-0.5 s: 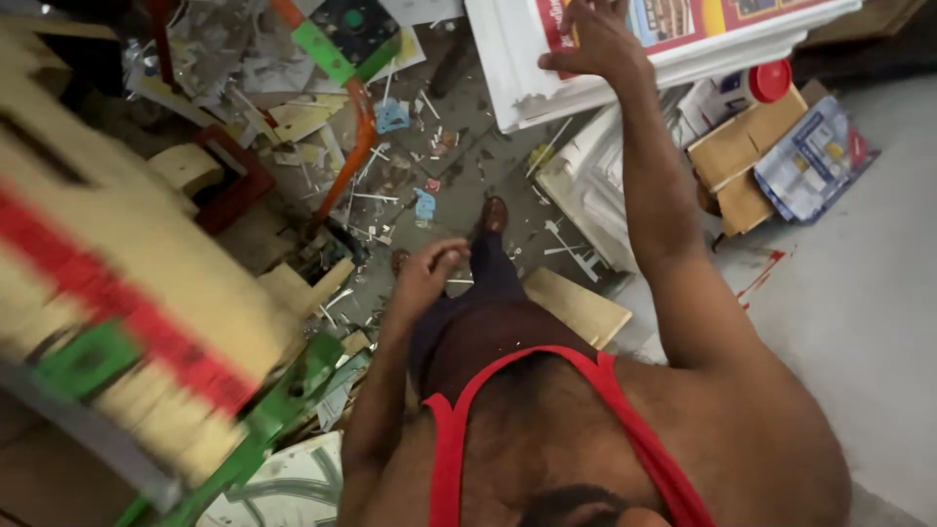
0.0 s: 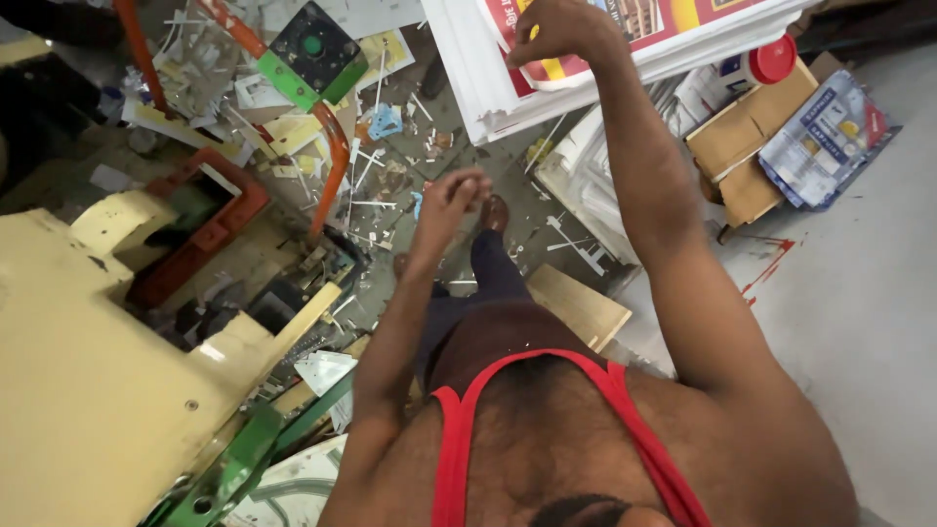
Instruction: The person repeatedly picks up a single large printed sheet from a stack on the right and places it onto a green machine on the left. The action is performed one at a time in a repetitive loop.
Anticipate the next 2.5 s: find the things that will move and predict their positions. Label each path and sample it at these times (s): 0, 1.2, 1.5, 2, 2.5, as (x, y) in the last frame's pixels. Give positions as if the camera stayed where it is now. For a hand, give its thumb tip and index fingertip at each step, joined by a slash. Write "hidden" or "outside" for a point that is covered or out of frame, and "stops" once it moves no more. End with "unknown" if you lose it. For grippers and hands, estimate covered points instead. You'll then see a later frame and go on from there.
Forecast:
large red and yellow printed sheet: (644, 26) outside outside (558, 30) (338, 166)
left hand: (472, 184)/(481, 174) (547, 3)/outside (473, 159)/(453, 123) (398, 216)/(406, 198) (95, 399)/(79, 376)
right hand: (513, 66)/(526, 49) outside (639, 111)/(656, 91) (716, 161)/(729, 141) (575, 206)/(573, 169)

